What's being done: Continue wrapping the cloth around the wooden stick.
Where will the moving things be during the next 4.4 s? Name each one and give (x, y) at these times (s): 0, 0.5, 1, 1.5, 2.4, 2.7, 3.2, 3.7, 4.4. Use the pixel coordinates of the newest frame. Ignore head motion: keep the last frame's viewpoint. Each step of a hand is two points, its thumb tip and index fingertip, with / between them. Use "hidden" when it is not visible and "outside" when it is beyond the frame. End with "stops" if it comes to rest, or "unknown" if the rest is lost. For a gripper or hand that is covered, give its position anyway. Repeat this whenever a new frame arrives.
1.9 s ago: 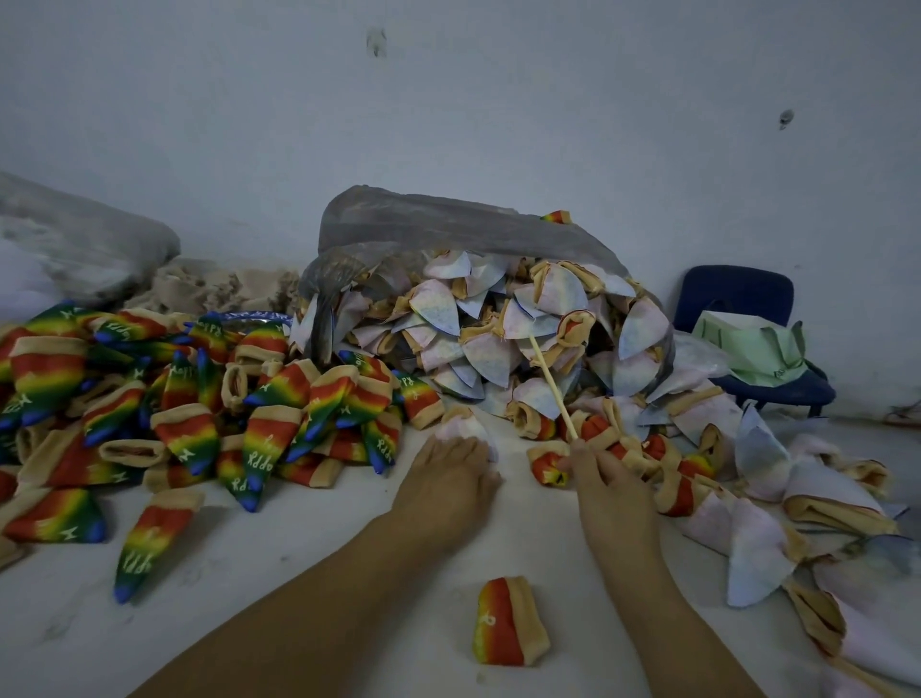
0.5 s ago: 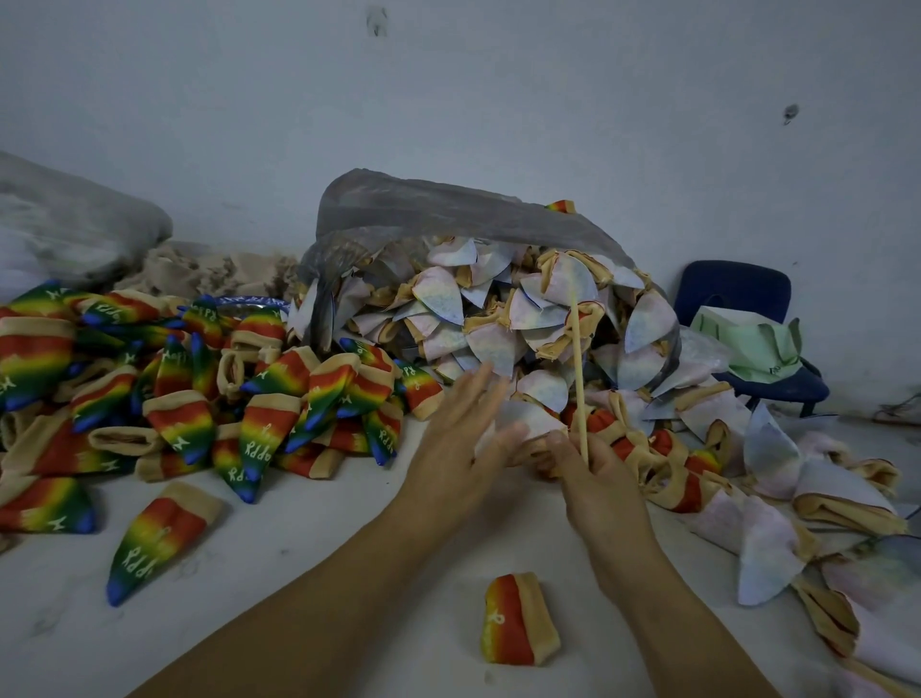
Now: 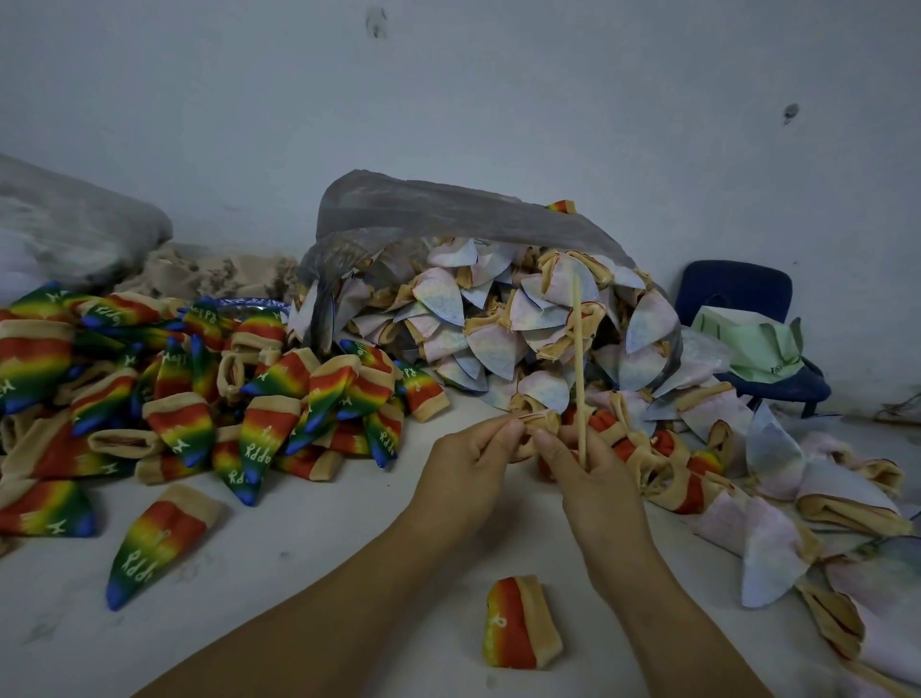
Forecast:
wooden stick: (580, 374) (557, 375) (602, 376) (562, 369) (579, 389) (573, 382) (556, 374) (571, 383) (608, 385)
rainbow cloth cone with tan cuff: (532, 429) (521, 429) (536, 436) (533, 438) (527, 441) (536, 447) (534, 450) (527, 434) (533, 444)
left hand: (514, 423)/(533, 412) (492, 409)/(518, 419) (520, 419)/(515, 437) (518, 436)/(527, 436) (508, 401)/(510, 400) (533, 432)/(546, 418) (521, 438)/(530, 434) (503, 421)/(518, 422) (564, 453)/(565, 403)
right hand: (537, 429)/(533, 436) (549, 424)/(547, 449) (567, 422)/(548, 437) (557, 426)/(551, 445) (553, 432)/(541, 445) (555, 433)/(547, 446) (550, 428)/(543, 439) (551, 430)/(543, 443) (566, 430)/(545, 436)

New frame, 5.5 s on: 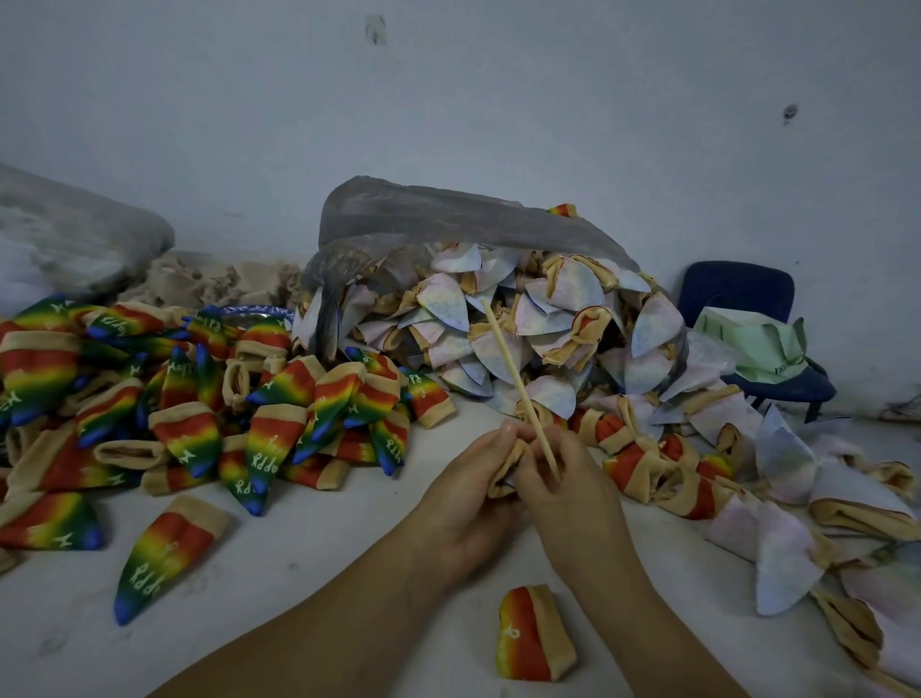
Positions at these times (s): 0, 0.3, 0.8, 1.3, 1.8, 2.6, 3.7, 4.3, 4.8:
wooden stick: (524, 396) (515, 396) (484, 442) (499, 471) (490, 460) (476, 466) (483, 464) (493, 455) (496, 452)
rainbow cloth cone with tan cuff: (508, 468) (457, 448) (421, 432) (426, 439) (427, 431) (439, 438) (432, 416) (434, 414) (448, 410)
left hand: (517, 427)/(544, 436) (447, 396)/(470, 415) (398, 397)/(430, 395) (426, 407)/(451, 396) (428, 389)/(448, 407) (447, 398)/(450, 433) (438, 384)/(475, 436) (442, 379)/(454, 440) (470, 379)/(486, 447)
right hand: (518, 450)/(520, 453) (516, 449)/(526, 483) (533, 470)/(543, 500) (521, 475)/(537, 499) (525, 472)/(546, 501) (497, 473)/(503, 497) (504, 473)/(502, 512) (523, 468)/(543, 505) (512, 461)/(491, 489)

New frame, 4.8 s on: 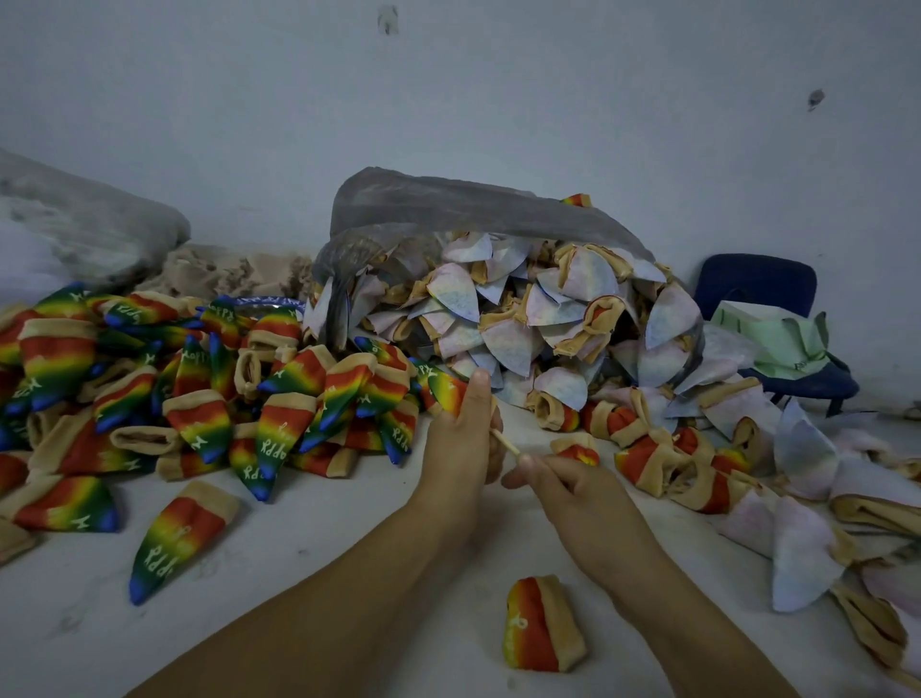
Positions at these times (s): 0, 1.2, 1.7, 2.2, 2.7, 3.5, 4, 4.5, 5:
rainbow cloth cone with tan cuff: (458, 399) (465, 395) (472, 402) (466, 419) (463, 416) (458, 406) (448, 399) (463, 408) (469, 423)
left hand: (480, 368)/(495, 436) (479, 367)/(506, 440) (449, 372)/(483, 387) (489, 381)/(463, 376) (424, 361)/(435, 364) (406, 358)/(442, 384) (393, 361)/(450, 391) (459, 356)/(470, 410) (487, 391)/(471, 412)
right hand: (522, 451)/(501, 479) (525, 444)/(511, 492) (524, 460)/(525, 484) (527, 468)/(514, 485) (519, 466)/(517, 494) (516, 467)/(504, 481) (517, 456)/(516, 495) (517, 455)/(516, 499) (553, 465)/(553, 491)

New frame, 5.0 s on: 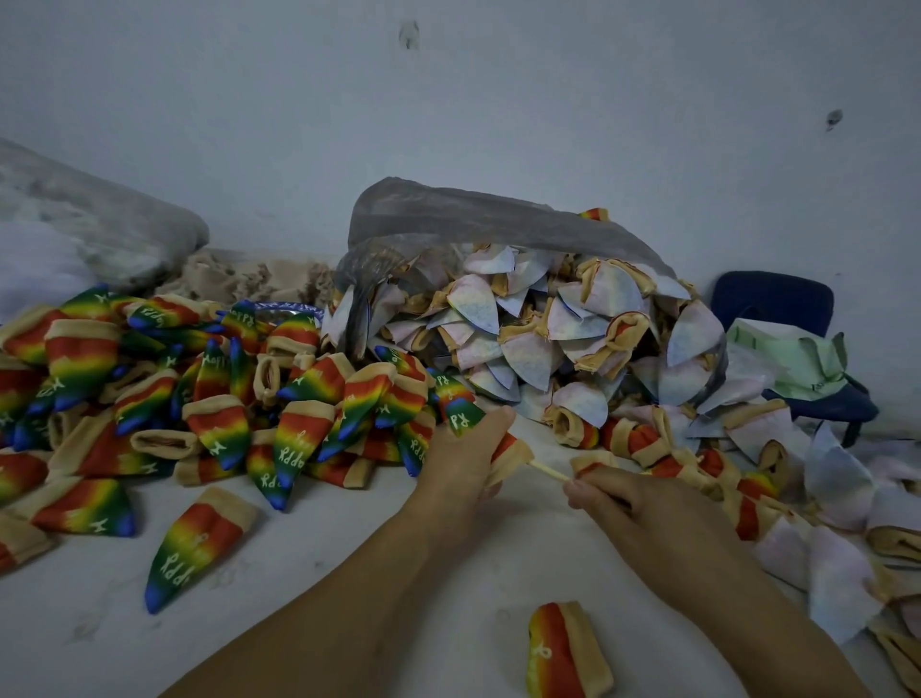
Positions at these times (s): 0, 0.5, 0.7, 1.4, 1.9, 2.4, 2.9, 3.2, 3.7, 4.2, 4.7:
wooden stick: (545, 469) (537, 471) (538, 467) (570, 446) (553, 433) (564, 445) (561, 451) (554, 459) (548, 457) (642, 416) (637, 418)
rainbow cloth cone with tan cuff: (489, 438) (491, 428) (498, 436) (506, 423) (485, 401) (492, 414) (504, 412) (488, 410) (502, 409) (340, 371) (340, 372)
left hand: (509, 406)/(491, 426) (511, 383)/(499, 446) (457, 382)/(483, 418) (508, 400)/(523, 426) (489, 395)/(515, 400) (514, 411)/(524, 417) (511, 404)/(526, 436) (514, 407)/(509, 440) (524, 405)/(558, 452) (398, 364)/(449, 365) (551, 446)/(555, 425)
right hand: (582, 487)/(578, 513) (539, 471)/(536, 517) (545, 471)/(543, 502) (597, 465)/(590, 478) (585, 463)/(576, 490) (599, 467)/(590, 478) (578, 465)/(565, 474) (589, 473)/(574, 474) (560, 466)/(545, 471) (641, 450)/(630, 469) (641, 461)/(628, 473)

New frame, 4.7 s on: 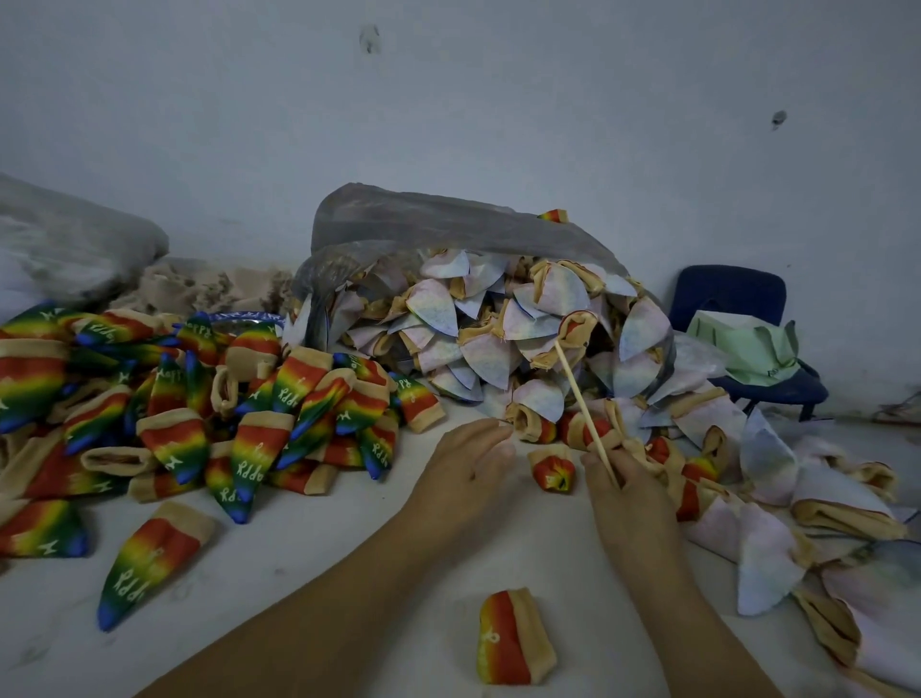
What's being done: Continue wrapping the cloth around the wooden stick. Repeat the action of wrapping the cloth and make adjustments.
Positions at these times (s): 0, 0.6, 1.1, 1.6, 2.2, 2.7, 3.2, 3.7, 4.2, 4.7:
wooden stick: (586, 412) (603, 406) (569, 388) (566, 379) (542, 400) (546, 388) (572, 377) (572, 436) (585, 385) (584, 380)
rainbow cloth cone with tan cuff: (538, 397) (541, 395) (493, 424) (491, 452) (495, 447) (515, 430) (526, 449) (513, 456) (528, 460) (523, 459)
left hand: (506, 443)/(512, 422) (537, 411)/(546, 405) (463, 418)/(475, 426) (473, 425)/(489, 434) (469, 405)/(493, 413) (500, 432)/(486, 404) (502, 422)/(525, 448) (508, 450)/(517, 437) (519, 438)/(540, 448) (509, 433)/(523, 457)
right hand: (590, 452)/(580, 464) (605, 449)/(594, 472) (552, 432)/(529, 449) (533, 442)/(525, 430) (517, 449)/(512, 459) (526, 439)/(522, 454) (552, 431)/(543, 451) (542, 434)/(520, 448) (554, 430)/(539, 452) (547, 428)/(544, 439)

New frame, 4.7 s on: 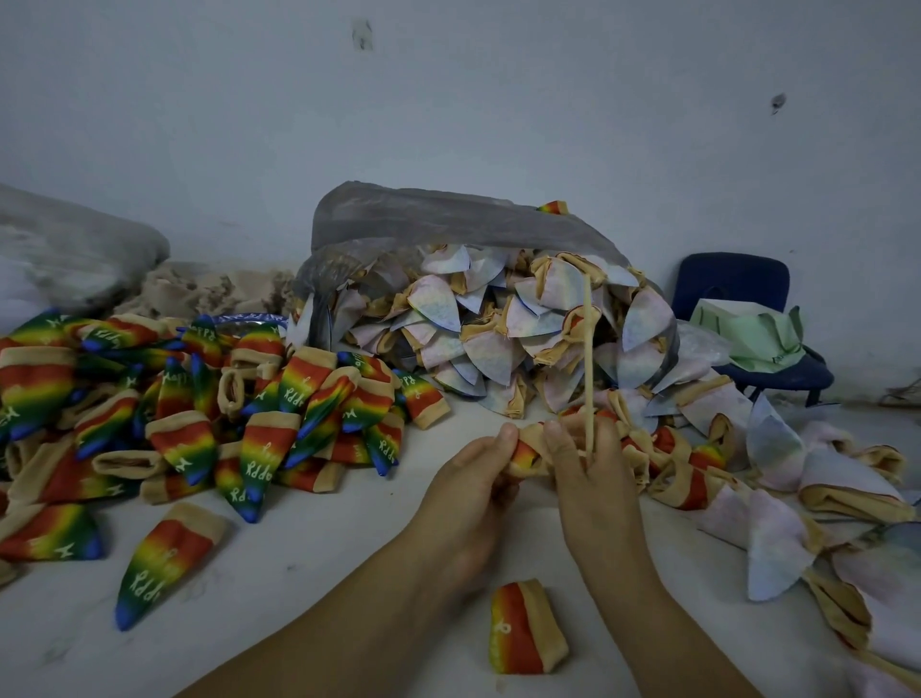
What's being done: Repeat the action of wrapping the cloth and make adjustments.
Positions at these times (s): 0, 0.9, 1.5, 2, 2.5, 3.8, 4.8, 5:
wooden stick: (589, 371) (621, 422) (595, 377) (612, 412) (589, 420) (552, 382) (481, 465) (485, 467)
rainbow cloth cone with tan cuff: (530, 452) (548, 450) (520, 439) (526, 437) (518, 445) (507, 456) (409, 434) (422, 441)
left hand: (514, 426)/(529, 449) (542, 441)/(553, 447) (491, 431)/(511, 440) (489, 418)/(507, 426) (513, 417)/(520, 436) (501, 415)/(522, 448) (397, 396)/(432, 398) (432, 403)/(446, 403)
right hand: (553, 420)/(549, 431) (575, 423)/(558, 433) (546, 425)/(539, 436) (564, 425)/(555, 442) (546, 432)/(528, 459) (522, 444)/(521, 449) (520, 476)/(551, 515) (518, 477)/(544, 513)

